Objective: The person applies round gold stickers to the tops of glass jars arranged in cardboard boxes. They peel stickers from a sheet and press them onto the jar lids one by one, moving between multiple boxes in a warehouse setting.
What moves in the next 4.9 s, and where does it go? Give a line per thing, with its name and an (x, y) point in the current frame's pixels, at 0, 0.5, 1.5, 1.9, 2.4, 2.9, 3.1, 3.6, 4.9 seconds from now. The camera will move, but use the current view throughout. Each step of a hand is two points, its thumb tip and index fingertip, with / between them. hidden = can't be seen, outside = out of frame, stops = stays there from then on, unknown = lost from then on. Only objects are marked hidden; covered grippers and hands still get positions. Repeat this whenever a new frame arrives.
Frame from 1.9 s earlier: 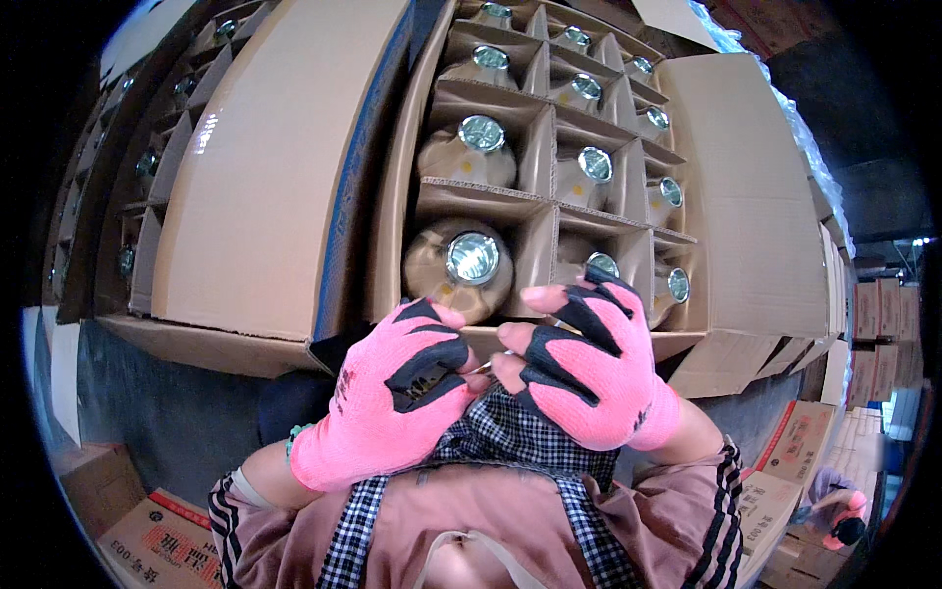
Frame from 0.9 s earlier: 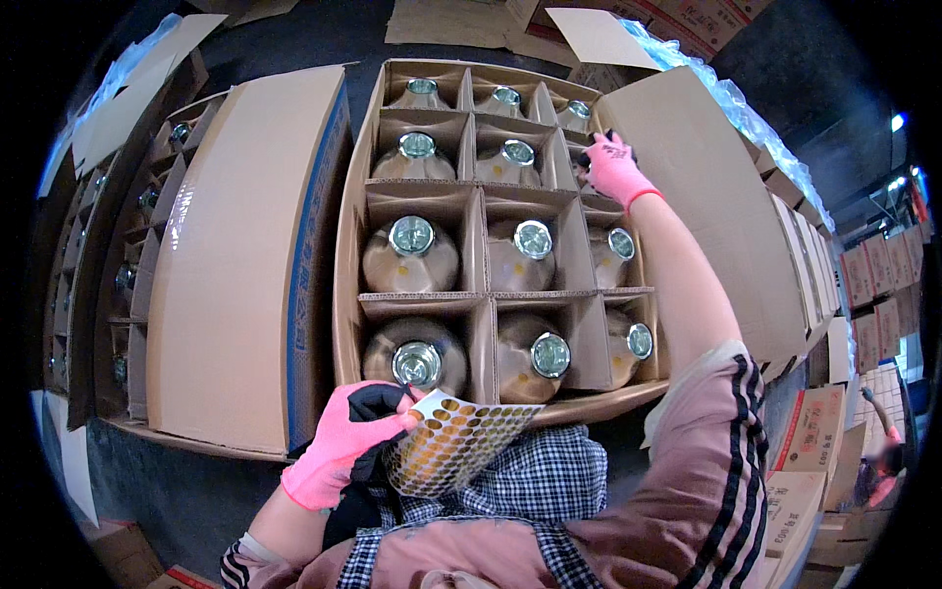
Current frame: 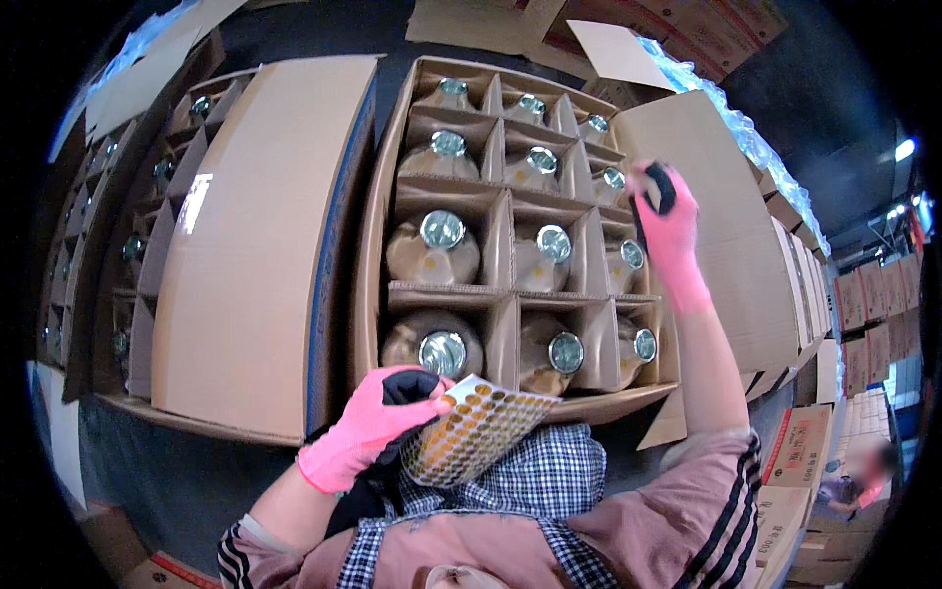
sheet of round gold stickers: (471, 430) (474, 447) (461, 464) (475, 433) (464, 429) (455, 432) (455, 430) (474, 421) (287, 376)
left hand: (446, 405)/(441, 406) (444, 456)/(429, 439) (445, 471)/(438, 456) (437, 441)/(427, 424) (433, 441)/(424, 428) (429, 444)/(421, 433) (431, 442)/(422, 431) (433, 428)/(426, 417) (257, 416)/(221, 356)
right hand: (622, 195)/(631, 174) (503, 444)/(512, 422) (501, 469)/(490, 458) (546, 364)/(550, 354) (601, 133)/(609, 129) (588, 138)/(581, 125) (588, 135)/(578, 116) (585, 146)/(585, 133) (374, 443)/(335, 407)

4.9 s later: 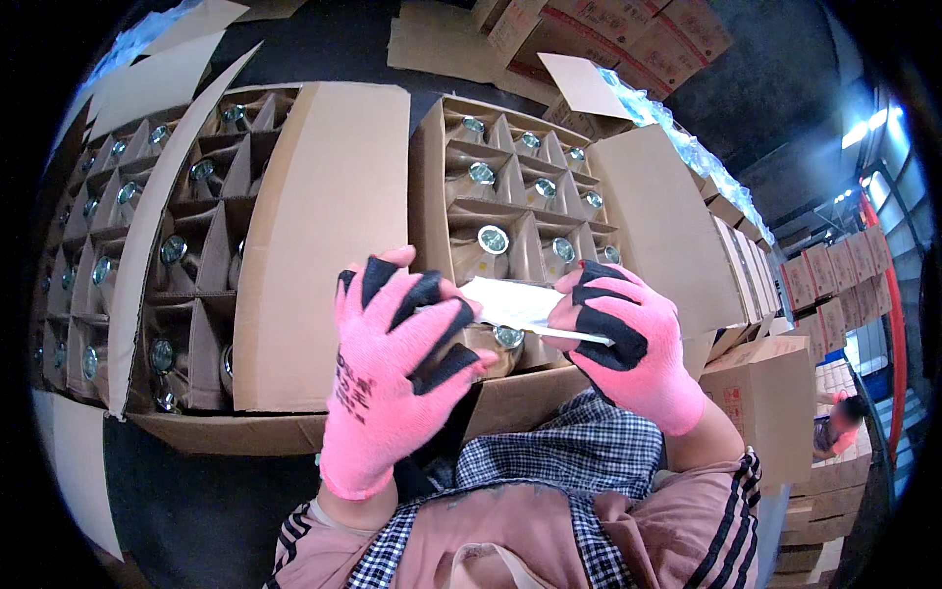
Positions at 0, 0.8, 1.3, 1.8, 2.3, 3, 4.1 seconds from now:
sheet of round gold stickers: (518, 312) (496, 347) (494, 343) (492, 336) (479, 342) (482, 315) (479, 308)
left hand: (468, 355)/(457, 308) (466, 350)/(467, 331) (474, 342)/(471, 323) (478, 341)/(473, 318) (469, 323)/(464, 312) (437, 306)/(438, 303) (436, 302)/(437, 296)
right hand: (565, 345)/(566, 317) (517, 349)/(515, 330) (521, 344)/(515, 320) (521, 340)/(510, 317) (514, 339)/(507, 322) (531, 149)/(536, 140) (535, 174)/(531, 154)

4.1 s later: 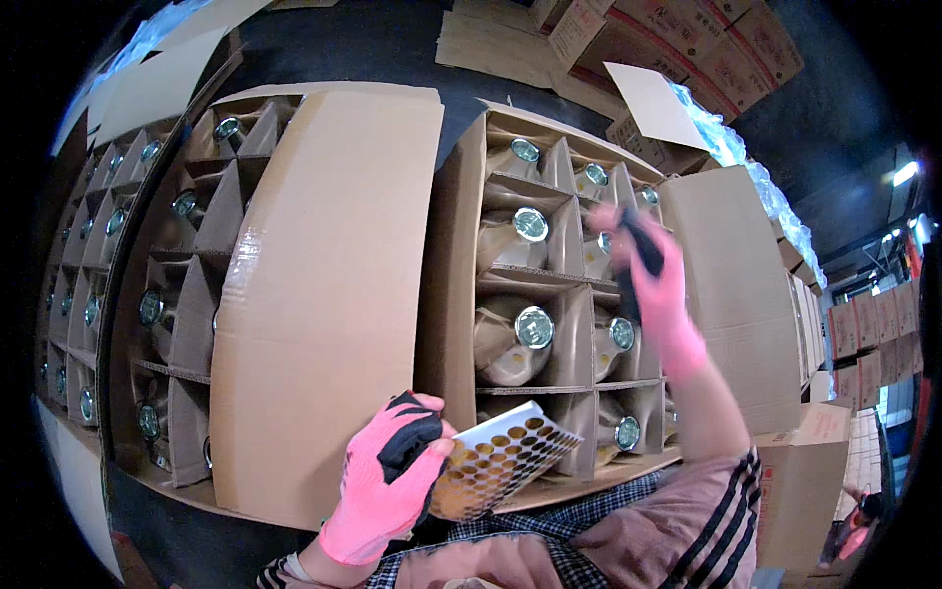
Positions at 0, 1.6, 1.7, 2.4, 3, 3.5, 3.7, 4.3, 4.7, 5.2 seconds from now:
sheet of round gold stickers: (497, 461) (481, 448) (491, 447) (478, 442) (483, 444) (492, 502) (488, 493) (445, 461) (504, 529) (492, 570)
left hand: (443, 446)/(444, 437) (435, 449)/(427, 440) (434, 443)/(426, 434) (435, 448)/(420, 436) (431, 437)/(421, 432) (445, 487)/(441, 471) (440, 487)/(437, 474) (396, 476)/(389, 451) (492, 543)/(471, 520) (329, 535)/(309, 510)
right hand: (605, 249)/(602, 218) (574, 364)/(578, 352) (589, 312)/(591, 298) (515, 166)/(511, 150) (519, 148)/(549, 126) (501, 530)/(516, 481) (484, 508)/(507, 479) (524, 524)/(551, 459) (552, 539)/(583, 465) (547, 558)/(545, 549)

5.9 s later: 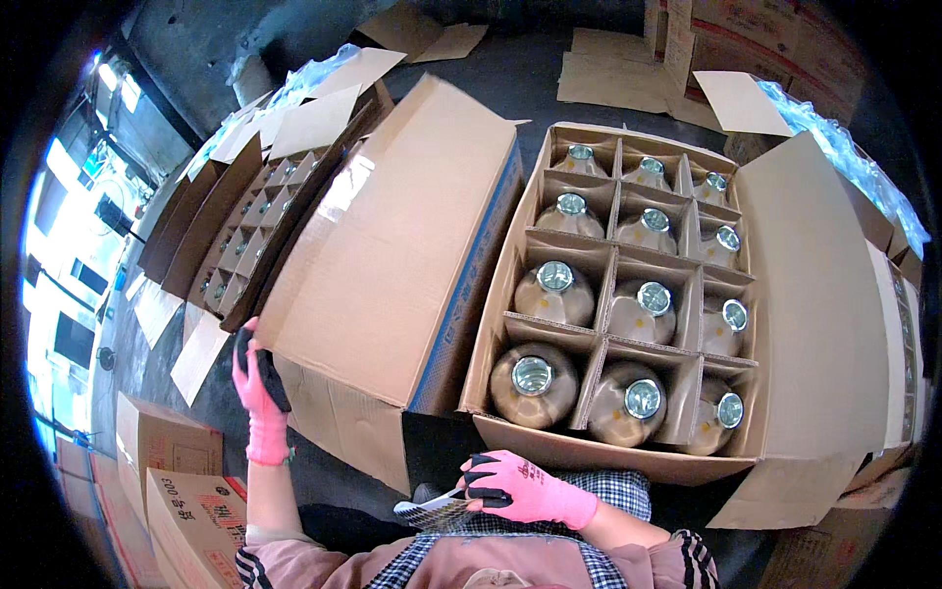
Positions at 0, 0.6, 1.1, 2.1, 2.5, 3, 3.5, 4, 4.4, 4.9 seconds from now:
sheet of round gold stickers: (434, 509) (435, 507) (456, 429) (416, 484) (402, 491) (441, 504) (446, 501) (441, 496) (427, 503) (423, 481)
taped flap of a cardboard jar box: (386, 236) (538, 284) (529, 287) (529, 287) (529, 287) (529, 287) (457, 272) (361, 273) (420, 306) (542, 308)
left hand: (250, 344)/(253, 320) (451, 448)/(476, 427) (246, 433)/(233, 419) (271, 438)/(260, 427) (341, 429)/(336, 380) (346, 426)/(334, 372) (375, 422)/(371, 387) (309, 385)/(309, 368) (353, 443)/(356, 417) (403, 444)/(423, 419)
right hand: (472, 509)/(472, 494) (474, 503)/(469, 487) (528, 445)/(525, 425) (478, 515)/(477, 496) (452, 514)/(451, 499) (455, 504)/(452, 496) (471, 508)/(456, 489) (475, 514)/(460, 494) (467, 540)/(456, 520) (455, 522)/(452, 501)

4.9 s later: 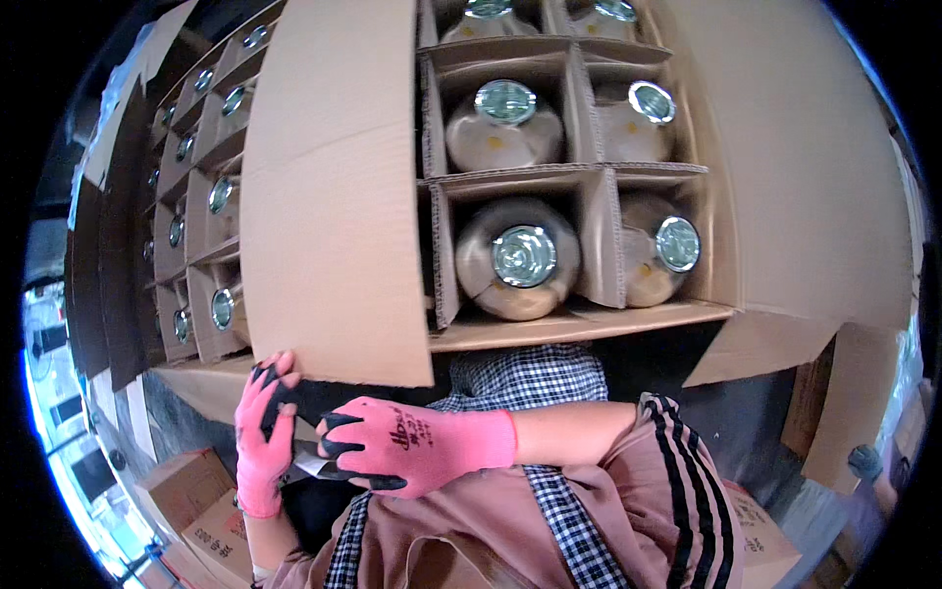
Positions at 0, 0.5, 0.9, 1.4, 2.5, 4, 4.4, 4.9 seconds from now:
sheet of round gold stickers: (309, 456) (323, 465) (323, 476) (337, 473) (315, 445) (299, 402) (294, 403) (284, 405)
taped flap of a cardboard jar box: (331, 184) (214, 186) (159, 198) (266, 190) (299, 127) stops
creased flap of a cardboard jar box: (117, 248) (117, 248) (117, 248) (117, 248) (117, 248) (117, 248) (113, 294) (123, 321)
left hand: (286, 412)/(287, 377) (240, 391)/(220, 366) (193, 389)/(194, 376) (267, 403)/(248, 368) (279, 516)/(263, 514) (164, 357)/(155, 353) (149, 354)/(145, 354) (151, 363)/(146, 360)
right hand: (365, 485)/(350, 466) (373, 489)/(350, 472) (361, 480)/(353, 465) (373, 478)/(364, 467) (366, 431)/(350, 409) (288, 386)/(283, 357) (290, 390)/(287, 369) (285, 402)/(281, 379)

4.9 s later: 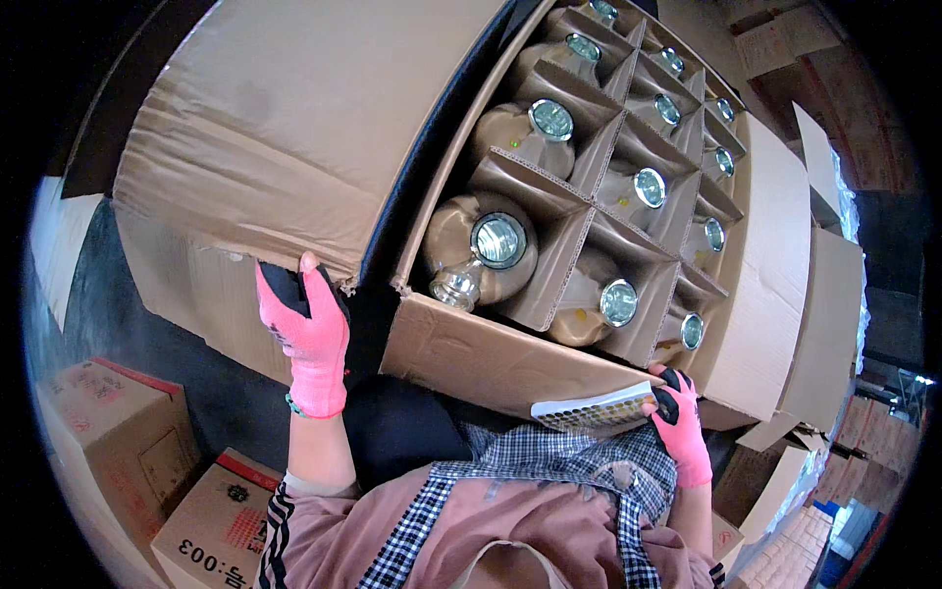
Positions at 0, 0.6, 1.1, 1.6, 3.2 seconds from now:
sheet of round gold stickers: (593, 411) (594, 405) (583, 395) (580, 393) (312, 300)
creased flap of a cardboard jar box: (302, 125) (289, 124) (304, 89) (316, 31) (199, 41)
left hand: (303, 255)/(274, 238) (312, 281)/(266, 272) (283, 284)/(238, 270) (269, 256)/(228, 238) (206, 395)/(207, 395)
right hand: (644, 412)/(649, 391) (644, 409)/(649, 392) (633, 410)/(642, 392) (615, 410)/(623, 393) (372, 304)/(373, 276)

